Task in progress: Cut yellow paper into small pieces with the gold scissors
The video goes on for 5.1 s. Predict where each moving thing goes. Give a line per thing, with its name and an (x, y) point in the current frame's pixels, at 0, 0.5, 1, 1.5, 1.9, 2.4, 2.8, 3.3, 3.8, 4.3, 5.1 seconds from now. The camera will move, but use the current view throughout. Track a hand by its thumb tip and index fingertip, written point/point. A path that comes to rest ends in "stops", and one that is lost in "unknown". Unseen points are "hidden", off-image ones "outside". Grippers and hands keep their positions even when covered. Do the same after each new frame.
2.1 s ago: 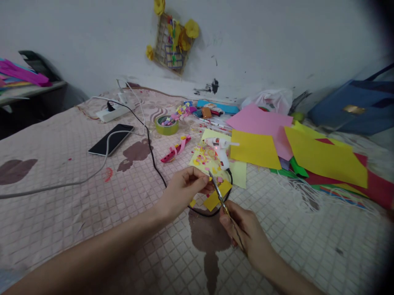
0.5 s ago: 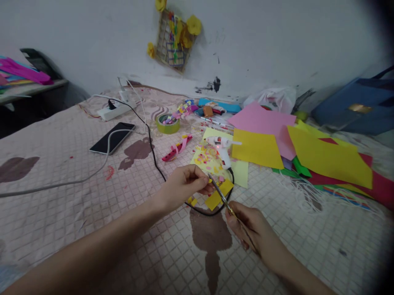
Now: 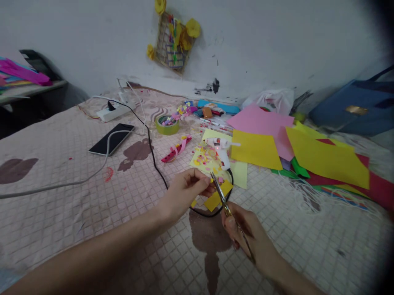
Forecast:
gold scissors: (227, 211) (227, 208) (232, 203) (232, 203) (232, 201) (232, 202) (241, 196) (241, 196) (243, 196) stops
small yellow paper piece: (194, 203) (194, 203) (194, 203) (194, 203) (194, 203) (195, 204) (210, 197) (222, 205) (225, 204) (224, 204) (221, 201)
left hand: (212, 179)/(209, 184) (206, 171)/(203, 176) (189, 176)/(190, 182) (184, 175)/(186, 179) (195, 192)/(194, 195) (193, 201)/(192, 203) (207, 194)/(204, 196) (216, 202)/(219, 204) (220, 204)/(215, 210) (219, 205)/(216, 207) (222, 201)/(216, 204)
right hand: (224, 215)/(228, 230) (224, 214)/(229, 228) (231, 209)/(230, 224) (232, 208)/(231, 222) (232, 208)/(231, 223) (231, 207)/(229, 221) (230, 201)/(231, 211) (224, 207)/(228, 207) (225, 205)/(230, 206) (226, 206)/(230, 205) (225, 203)/(228, 203)

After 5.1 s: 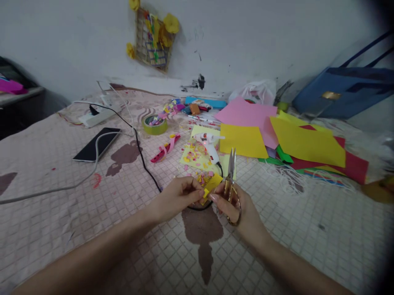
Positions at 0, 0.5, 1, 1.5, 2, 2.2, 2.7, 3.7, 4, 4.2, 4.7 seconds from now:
gold scissors: (230, 185) (230, 185) (226, 186) (219, 195) (238, 181) (237, 180) (236, 180) (222, 192) (222, 192) (233, 183) (232, 181)
small yellow paper piece: (206, 193) (206, 191) (207, 197) (202, 182) (215, 189) (215, 192) (211, 190) (206, 178) (204, 175) (208, 184) (212, 193)
left hand: (209, 194)/(205, 197) (206, 191)/(203, 195) (207, 199)/(204, 200) (202, 183)/(198, 187) (214, 190)/(210, 194) (214, 192)/(212, 197) (212, 190)/(206, 194) (206, 177)/(202, 182) (205, 176)/(202, 180) (209, 184)/(204, 188) (211, 194)/(206, 198)
right hand: (212, 195)/(216, 195) (213, 195)/(217, 195) (212, 197)/(216, 195) (210, 200)/(216, 208) (220, 191)/(224, 188) (221, 191)/(224, 190) (220, 191)/(223, 190) (213, 197)/(216, 210) (217, 192)/(217, 208) (216, 191)/(221, 194) (217, 192)/(220, 191)

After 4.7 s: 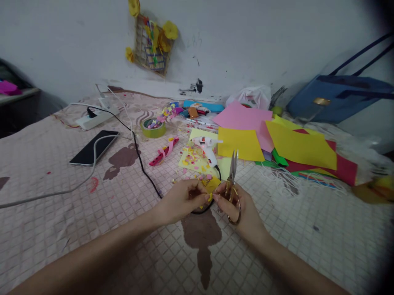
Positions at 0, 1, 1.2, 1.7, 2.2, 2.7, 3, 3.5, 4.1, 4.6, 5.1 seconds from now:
gold scissors: (230, 185) (215, 199) stops
small yellow paper piece: (211, 197) (200, 174) (201, 174) (203, 178) stops
left hand: (210, 198)/(205, 201) (200, 175)/(198, 179) (200, 175)/(199, 179) (203, 178)/(201, 182) stops
right hand: (215, 196)/(218, 195) (209, 201)/(213, 217) (208, 203)/(214, 219) (209, 202)/(215, 218) (209, 202)/(215, 217) (208, 203)/(213, 216) (209, 203)/(215, 217) (209, 203)/(213, 217) (208, 207)/(216, 220) (212, 203)/(216, 220) (211, 203)/(218, 221)

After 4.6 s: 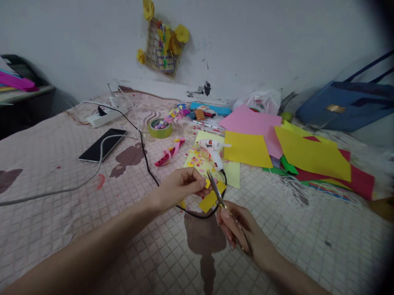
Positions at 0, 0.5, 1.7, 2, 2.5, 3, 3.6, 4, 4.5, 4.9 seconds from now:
gold scissors: (222, 204) (221, 205) (221, 204) (221, 205) (225, 204) (226, 206) (227, 204) (236, 191) stops
small yellow paper piece: (207, 184) (210, 181) (210, 183) (210, 183) (209, 184) (208, 185) (208, 184) (217, 205) stops
left hand: (209, 183)/(205, 186) (209, 180)/(206, 186) (210, 181)/(207, 186) (209, 182)/(206, 186) (210, 183)/(205, 187) (210, 185)/(205, 189) (211, 184)/(205, 188) (218, 206)/(214, 209) (219, 205)/(217, 205) (221, 210)/(217, 203)
right hand: (219, 208)/(222, 226) (217, 208)/(224, 227) (213, 210)/(219, 222) (211, 211)/(218, 221) (222, 207)/(226, 225) (219, 215)/(232, 228) (221, 210)/(229, 223) (220, 204)/(226, 202) (222, 203)/(225, 205) (220, 205)/(226, 202)

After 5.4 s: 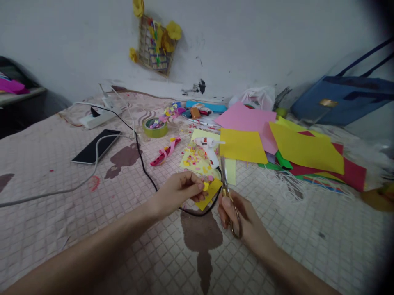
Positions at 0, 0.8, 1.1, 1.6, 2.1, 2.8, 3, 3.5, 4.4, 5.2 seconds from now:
gold scissors: (227, 194) (217, 204) (217, 204) (217, 204) (217, 205) (218, 203) (218, 203) (217, 202) (221, 198) (229, 190)
small yellow paper piece: (206, 186) (200, 180) (201, 180) (201, 180) (199, 181) (202, 180) (203, 180) (203, 180) (204, 182) (211, 208)
left hand: (209, 187)/(204, 191) (203, 179)/(198, 182) (204, 179)/(198, 183) (203, 179)/(198, 182) (202, 181)/(197, 184) (203, 179)/(200, 184) (203, 179)/(200, 184) (204, 179)/(201, 184) (206, 182)/(202, 186) (213, 207)/(210, 210)
right hand: (219, 197)/(223, 212) (212, 212)/(219, 223) (210, 210)/(217, 222) (211, 210)/(218, 223) (209, 213)/(218, 225) (214, 209)/(217, 222) (213, 209)/(219, 222) (213, 209)/(218, 223) (219, 201)/(219, 217) (215, 203)/(221, 204)

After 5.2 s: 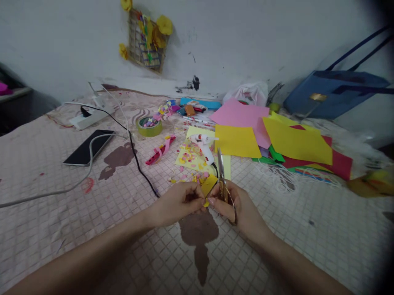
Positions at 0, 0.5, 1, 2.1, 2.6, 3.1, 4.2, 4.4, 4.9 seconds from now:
gold scissors: (223, 185) (222, 186) (227, 184) (211, 200) stops
small yellow paper piece: (206, 203) (205, 202) (206, 194) (196, 174) stops
left hand: (208, 202)/(205, 206) (207, 198)/(204, 202) (209, 193)/(203, 197) (195, 173)/(195, 178) stops
right hand: (210, 198)/(216, 199) (210, 200)/(214, 199) (211, 195)/(215, 195) (205, 205)/(213, 219) (206, 203)/(213, 218) (206, 203)/(214, 219) (205, 205)/(212, 217) stops

